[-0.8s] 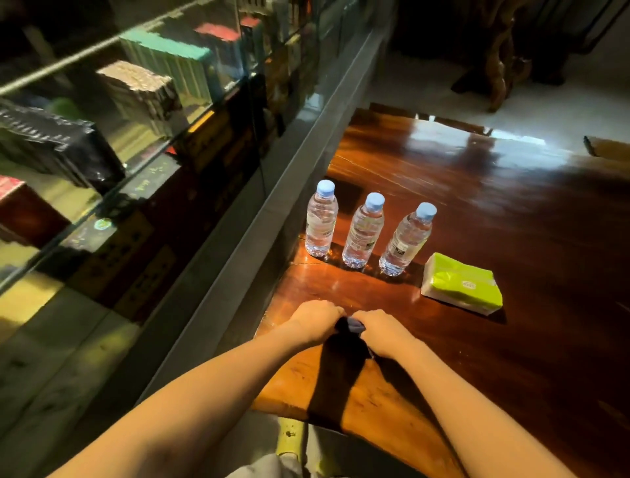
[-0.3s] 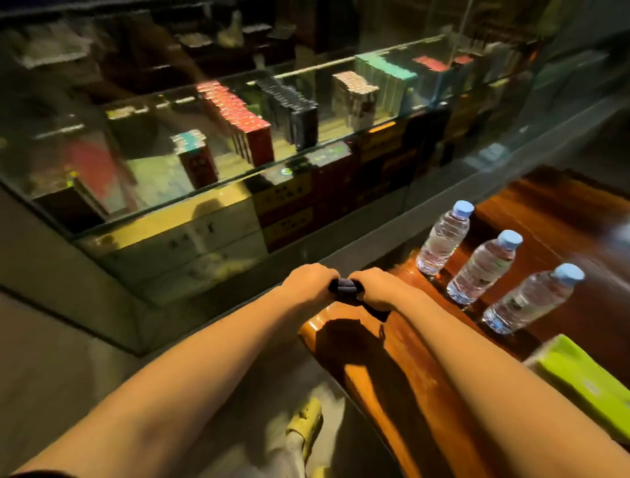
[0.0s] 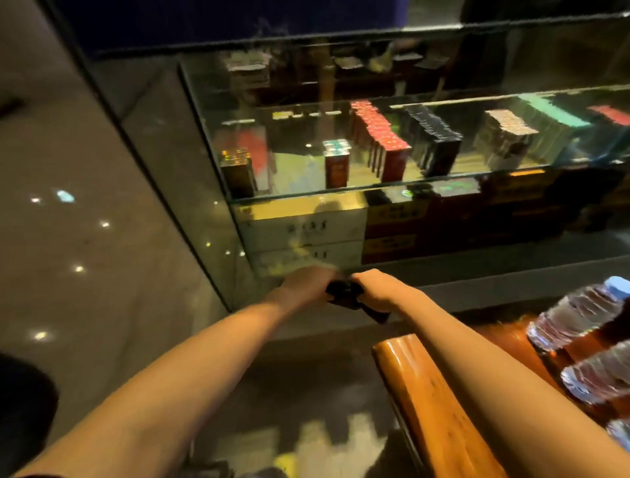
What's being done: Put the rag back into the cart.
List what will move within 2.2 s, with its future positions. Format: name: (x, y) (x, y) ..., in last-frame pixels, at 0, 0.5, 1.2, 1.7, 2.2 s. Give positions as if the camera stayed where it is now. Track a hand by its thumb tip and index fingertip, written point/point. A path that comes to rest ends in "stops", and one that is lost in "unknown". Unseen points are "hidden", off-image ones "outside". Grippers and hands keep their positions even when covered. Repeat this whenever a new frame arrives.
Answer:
dark rag: (346, 294) (152, 289) outside outside outside
left hand: (338, 293)/(337, 287) (133, 292)/(134, 290) outside outside outside
right hand: (359, 296)/(350, 289) (154, 280)/(153, 286) outside outside outside

